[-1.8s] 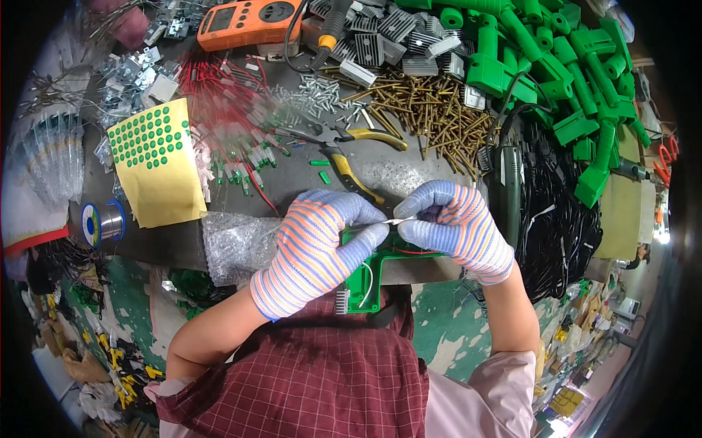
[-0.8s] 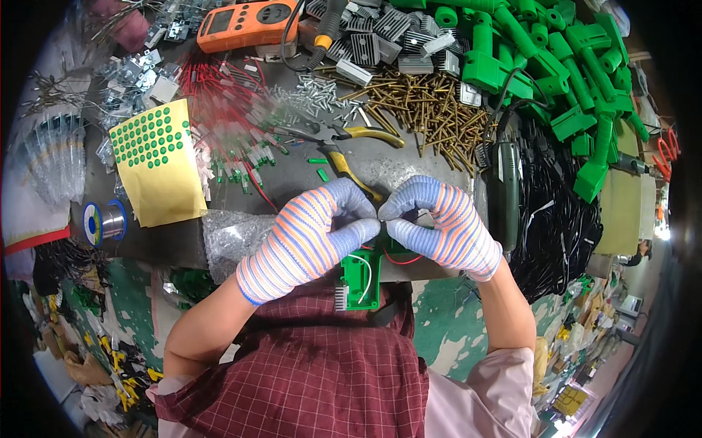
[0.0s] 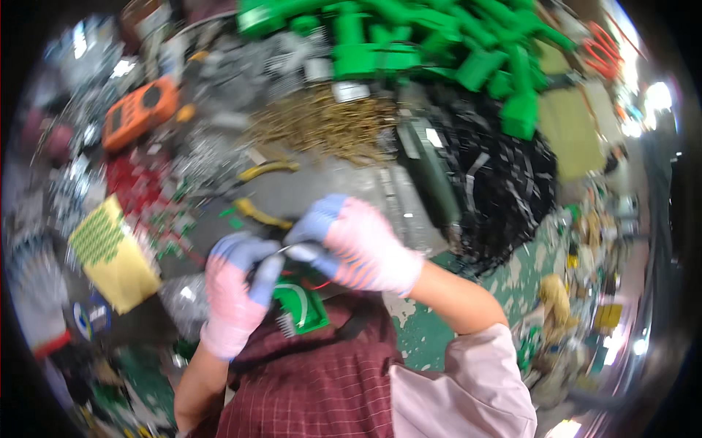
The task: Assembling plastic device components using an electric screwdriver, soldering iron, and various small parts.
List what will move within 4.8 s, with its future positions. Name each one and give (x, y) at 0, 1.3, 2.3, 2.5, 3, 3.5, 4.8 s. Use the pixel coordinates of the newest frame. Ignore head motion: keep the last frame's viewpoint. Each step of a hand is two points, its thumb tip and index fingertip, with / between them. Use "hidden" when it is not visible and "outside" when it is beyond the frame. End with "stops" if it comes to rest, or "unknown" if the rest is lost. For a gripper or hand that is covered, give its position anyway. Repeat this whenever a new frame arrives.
green plastic housing with wires and bubble-wrapped blade: (290, 287) (269, 255) (261, 257) stops
black power cord with plug: hidden (498, 192) (397, 249) (391, 245) (376, 251) (369, 248) (365, 234)
small white insulating sleeve: (282, 251) (257, 233) stops
left hand: (275, 259)/(271, 251) (252, 295)/(222, 256) (347, 343)/(349, 340) (329, 345)/(331, 328) (252, 305)/(260, 287) (254, 318)/(252, 303) (254, 317)/(262, 298)
right hand: (295, 254)/(298, 241) (510, 203)/(511, 200) (414, 245)/(421, 209) (299, 330)/(285, 310) (286, 305)/(278, 309) (291, 335)/(285, 332) (280, 321)/(283, 306)

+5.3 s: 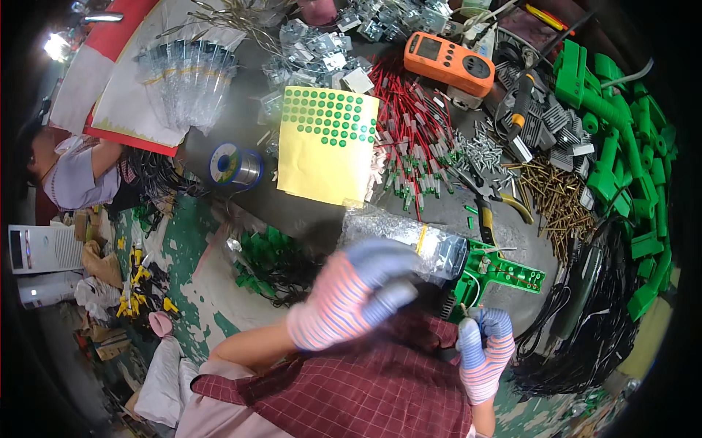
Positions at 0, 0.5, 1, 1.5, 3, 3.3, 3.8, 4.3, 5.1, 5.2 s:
black power cord with plug: (548, 307) (558, 308) (562, 301) (564, 305) (566, 312) (565, 312) (569, 313) (568, 313) (563, 309) (562, 310)
yellow sheet of green stickers: (327, 145) (325, 145) (303, 133) (348, 119) stops
small white insulating sleeve: hidden hidden hidden hidden (477, 308) (480, 316) (496, 315) hidden hidden hidden
left hand: (405, 286)/(409, 266) (306, 156)/(275, 147) (341, 168)/(360, 147) (461, 172)/(484, 166) (461, 310)/(471, 307) (458, 321)/(474, 321) (487, 310)/(494, 298) (488, 319)/(497, 309) (457, 274)/(457, 264) (452, 280)/(454, 269)
right hand: (460, 326)/(471, 322) (472, 321)/(476, 319) (456, 325)/(466, 321) (464, 329)/(473, 322) (475, 321)/(480, 319) (481, 320)/(489, 309) (496, 325)/(517, 298) (490, 322)/(486, 315) (464, 297)/(477, 293) (459, 296)/(473, 291)

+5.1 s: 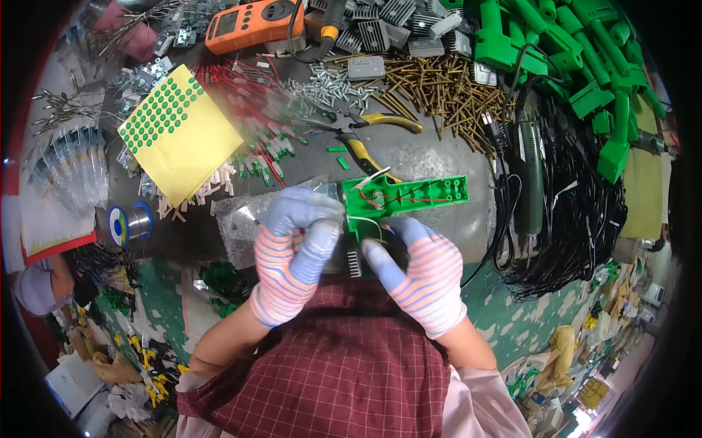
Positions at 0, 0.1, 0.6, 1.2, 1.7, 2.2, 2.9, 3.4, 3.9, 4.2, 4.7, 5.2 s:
green plastic housing with wires and bubble-wrapped blade: (361, 205) (359, 205) (361, 201) (362, 196) (361, 200) (363, 198) (364, 196) (362, 195) (360, 194) (361, 193) (368, 193) (370, 193)
left hand: (334, 228)/(331, 217) (340, 235)/(337, 222) (372, 240)/(379, 225) (368, 229)/(364, 216) (375, 236)/(376, 225) (381, 234)/(385, 224) (382, 230)/(383, 221) (383, 227)/(380, 218) (385, 228)/(385, 213) (384, 229)/(388, 212) (385, 235)/(388, 221) (385, 231)/(391, 221)
right hand: (374, 245)/(390, 232) (372, 244)/(387, 231) (406, 245)/(416, 238) (391, 224)/(402, 191) (382, 257)/(388, 245) (414, 230)/(419, 225) (420, 236)/(423, 221) (412, 231)/(417, 218) (400, 233)/(404, 222) (399, 230)/(405, 224) (403, 240)/(410, 220) (414, 239)/(408, 229)

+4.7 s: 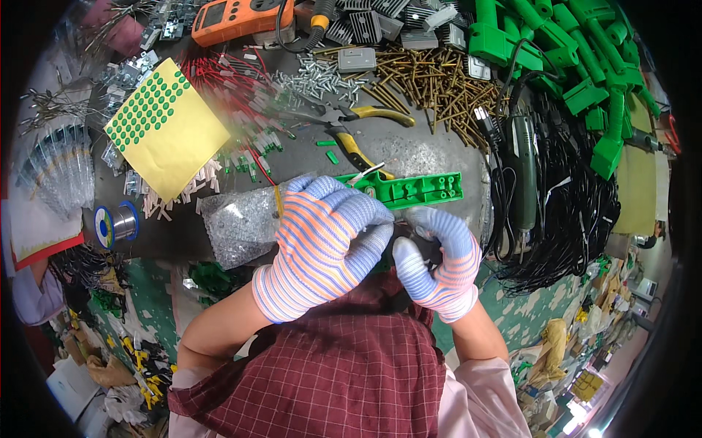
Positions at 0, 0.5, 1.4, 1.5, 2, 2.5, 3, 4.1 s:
green plastic housing with wires and bubble-wrapped blade: (360, 188) (363, 187) (367, 190) (372, 188) (375, 191) (369, 233) (369, 227) (377, 247)
left hand: (377, 231)/(381, 216) (378, 227)/(384, 217) (377, 224)/(384, 217) (381, 221)/(383, 209) (378, 235)/(377, 225) (409, 190)/(402, 178) (401, 184)/(399, 180) (410, 205)/(408, 195)
right hand: (397, 236)/(403, 216) (408, 235)/(402, 225) (411, 215)/(408, 242) (421, 214)/(413, 214) (438, 235)/(435, 226) (442, 236)/(449, 225) (402, 199)/(403, 195) (452, 172)/(454, 211)

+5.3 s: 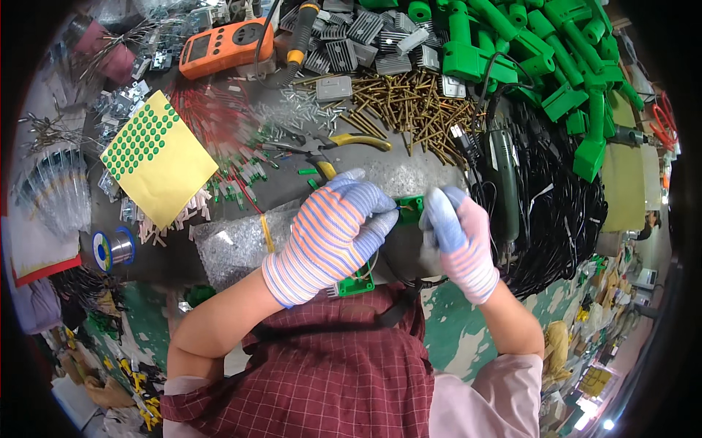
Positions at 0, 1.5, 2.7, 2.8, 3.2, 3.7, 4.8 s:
black power cord with plug: (478, 192) (437, 157) (477, 177) stops
small white insulating sleeve: hidden hidden (427, 204) (421, 199) (412, 201) (415, 201) hidden
left hand: (384, 219)/(382, 210) (418, 199)/(422, 179) (385, 210)/(382, 203) (387, 211)/(382, 204) (384, 213)/(383, 204) (384, 215)/(385, 207) (387, 217)/(380, 209)
right hand: (425, 201)/(423, 219) (230, 218)/(207, 212) (434, 210)/(433, 199) (428, 210)/(428, 198) (416, 209)/(420, 198) (414, 213)/(417, 194) (420, 210)/(423, 191)

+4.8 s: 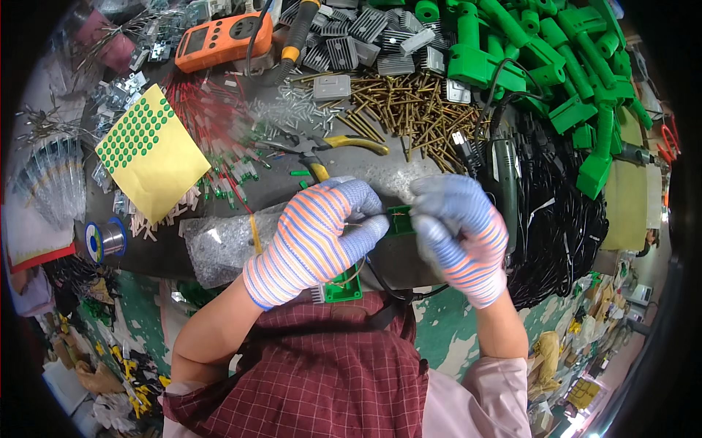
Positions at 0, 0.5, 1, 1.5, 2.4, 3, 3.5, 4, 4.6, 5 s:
black power cord with plug: (479, 184) (477, 179) (477, 187) (477, 198) (477, 189) (476, 187) (475, 189) (476, 193) (481, 203) (485, 224)
small white insulating sleeve: hidden (425, 195) (415, 203) (391, 206) (408, 207) (407, 209) (398, 214) (388, 224) hidden hidden
left hand: (379, 224)/(372, 215) (372, 218)/(370, 211) (377, 216)/(372, 208) (377, 220)/(371, 210) (375, 216)/(371, 209) (378, 221)/(372, 212) (382, 222)/(375, 213) (382, 240)/(363, 212) (383, 234)/(376, 220) (381, 227)/(375, 218)
right hand: (414, 219)/(417, 200) (429, 198)/(428, 191) (422, 210)/(419, 199) (397, 219)/(400, 210) (418, 216)/(417, 205) (414, 220)/(417, 205) (405, 222)/(404, 204) (388, 227)/(386, 223) (409, 224)/(415, 215) (383, 292)/(391, 266)

